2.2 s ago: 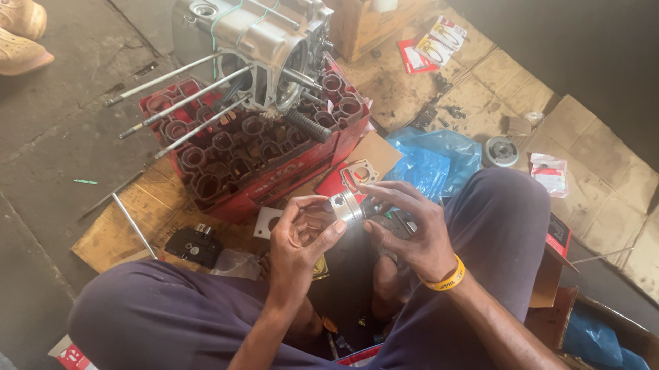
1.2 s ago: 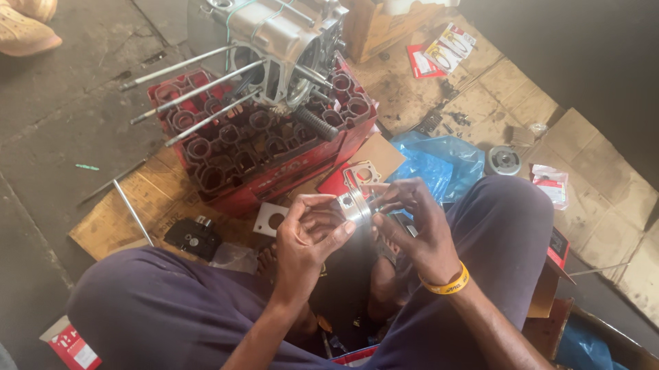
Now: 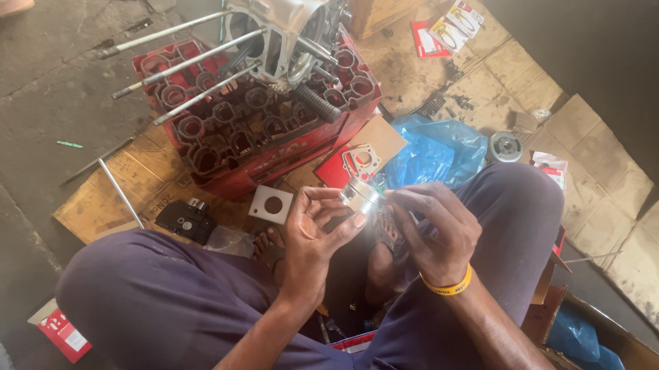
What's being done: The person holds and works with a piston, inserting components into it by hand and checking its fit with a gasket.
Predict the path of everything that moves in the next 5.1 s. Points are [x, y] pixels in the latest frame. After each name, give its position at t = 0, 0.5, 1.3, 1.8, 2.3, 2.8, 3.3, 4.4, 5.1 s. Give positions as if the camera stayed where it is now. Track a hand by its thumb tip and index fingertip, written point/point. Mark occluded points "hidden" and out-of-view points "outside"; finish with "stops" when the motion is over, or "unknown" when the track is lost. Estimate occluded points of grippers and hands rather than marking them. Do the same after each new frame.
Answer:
silver metal piston: [360, 196] [361, 199] [360, 196] [360, 197] [360, 198] [361, 197] [360, 196] [353, 194] [370, 215]
left hand: [360, 222]/[337, 196] [351, 214]/[340, 198] [363, 219]/[340, 198] [365, 218]/[340, 198] [364, 221]/[340, 199] [366, 220]/[339, 198] [365, 219]/[339, 197] [358, 218]/[345, 174] [371, 242]/[370, 191]
right hand: [393, 204]/[394, 189] [404, 195]/[407, 180] [385, 213]/[385, 196] [383, 215]/[383, 199] [381, 215]/[381, 201] [383, 215]/[383, 201] [386, 211]/[382, 199] [394, 200]/[395, 191] [396, 207]/[387, 205]

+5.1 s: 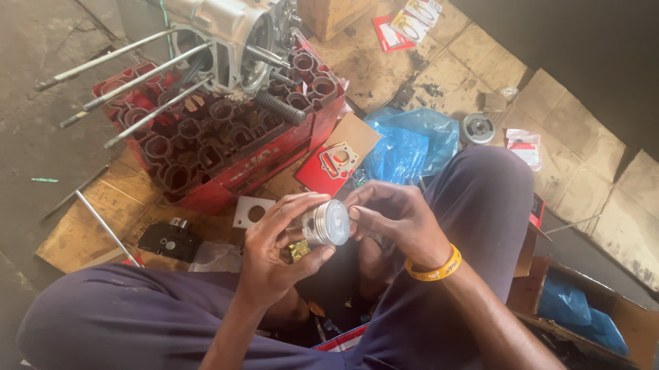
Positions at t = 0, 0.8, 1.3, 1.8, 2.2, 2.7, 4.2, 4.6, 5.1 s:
silver metal piston: [326, 223] [330, 227] [326, 226] [322, 227] [322, 219] [318, 208] [322, 229] [318, 233] [319, 244]
left hand: [330, 250]/[323, 198] [323, 251]/[328, 205] [317, 245]/[325, 199] [310, 245]/[322, 198] [307, 235]/[324, 196] [296, 220]/[324, 188] [309, 235]/[316, 204] [303, 237]/[317, 207] [300, 243]/[314, 216]
right hand: [354, 211]/[347, 210] [355, 209]/[349, 204] [349, 217]/[347, 212] [351, 210]/[347, 199] [349, 205]/[341, 202] [348, 198]/[344, 201] [341, 212]/[341, 203] [341, 213]/[337, 213] [348, 228]/[343, 216]

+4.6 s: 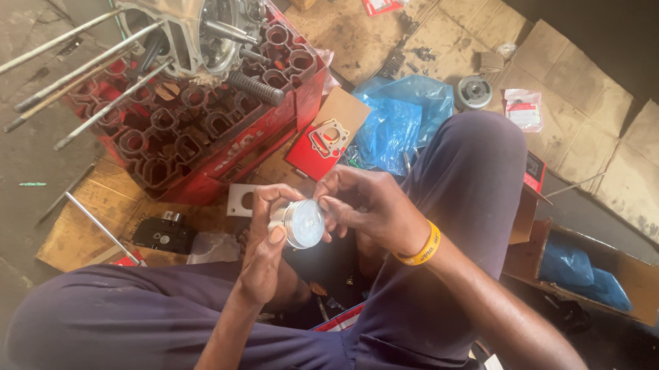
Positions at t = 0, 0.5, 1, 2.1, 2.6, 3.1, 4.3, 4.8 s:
silver metal piston: [299, 224] [300, 235] [298, 245] [291, 214] [293, 215] [298, 214] stops
left hand: [281, 229]/[298, 196] [278, 236]/[295, 206] [279, 248]/[294, 209] [263, 213]/[292, 188] [264, 211]/[299, 192] [273, 208]/[306, 193] stops
right hand: [323, 201]/[319, 201] [329, 216]/[322, 204] [329, 227]/[327, 216] [327, 211]/[320, 197] [326, 216]/[321, 205] [331, 219]/[324, 209] [333, 215]/[331, 204] [330, 212]/[330, 203]

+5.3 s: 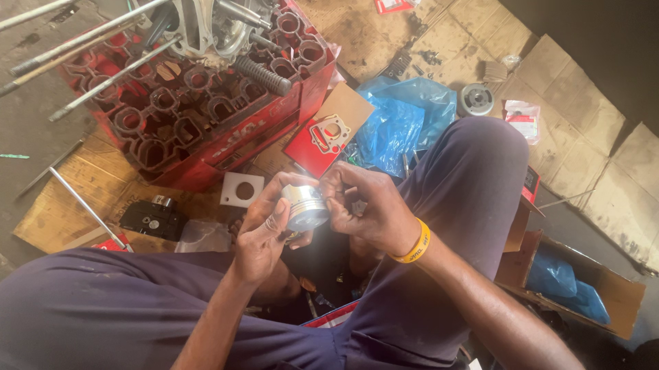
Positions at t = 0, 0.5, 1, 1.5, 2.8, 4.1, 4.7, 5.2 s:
silver metal piston: [305, 207] [305, 206] [303, 206] [300, 199] [287, 181] [286, 187] [294, 194] [291, 194]
left hand: [279, 198]/[311, 185] [279, 197]/[310, 187] [276, 196]/[309, 183] [268, 186]/[302, 171] [257, 170]/[296, 163] [285, 200]/[267, 164] [299, 217]/[273, 174] [291, 213]/[270, 171]
right hand: [330, 206]/[332, 197] [330, 204]/[329, 193] [330, 203]/[329, 190] [327, 197]/[324, 181] [305, 205]/[312, 169] [314, 201]/[320, 174] [323, 203]/[330, 188] [321, 203]/[326, 186]

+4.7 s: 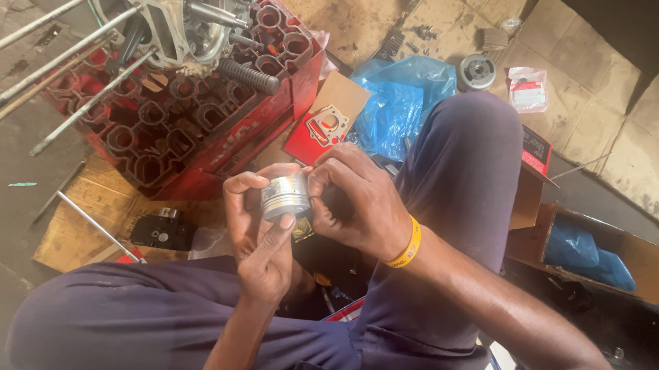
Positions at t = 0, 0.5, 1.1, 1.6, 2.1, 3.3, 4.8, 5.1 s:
silver metal piston: [285, 197] [283, 197] [272, 194] [277, 183] [281, 182] [280, 184] [284, 172] [285, 172]
left hand: [292, 220]/[260, 179] [285, 216]/[259, 175] [273, 216]/[247, 174] [250, 191]/[267, 161] [251, 189]/[271, 153] [267, 189]/[282, 164] [288, 199]/[273, 144] [291, 200]/[274, 148]
right hand: [317, 202]/[321, 187] [315, 202]/[317, 185] [305, 203]/[306, 186] [301, 198]/[300, 161] [294, 198]/[294, 168] [298, 198]/[296, 162] [299, 186]/[293, 145] [301, 185]/[294, 149]

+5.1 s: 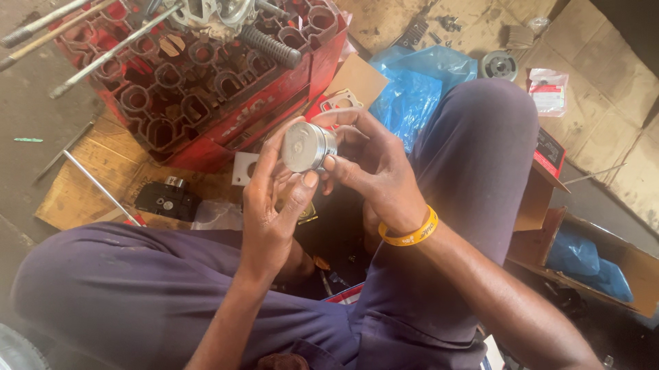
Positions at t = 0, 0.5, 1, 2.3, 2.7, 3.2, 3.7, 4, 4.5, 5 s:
silver metal piston: [308, 147] [308, 147] [304, 147] [306, 146] [310, 139] [309, 141] [312, 154] [313, 165] [313, 162] [300, 157]
left hand: [312, 175]/[298, 122] [315, 177]/[302, 128] [316, 175]/[301, 133] [321, 172]/[293, 124] [319, 167]/[302, 126] [315, 169]/[297, 123] [317, 187]/[295, 121] [315, 189]/[299, 129] [313, 192]/[301, 134] [311, 182]/[289, 139]
right hand: [324, 161]/[318, 125] [324, 159]/[318, 126] [325, 155]/[316, 120] [338, 148]/[316, 128] [341, 145]/[319, 124] [331, 157]/[314, 122] [328, 177]/[315, 124] [332, 183]/[313, 126] [331, 177]/[315, 133] [334, 169]/[337, 145]

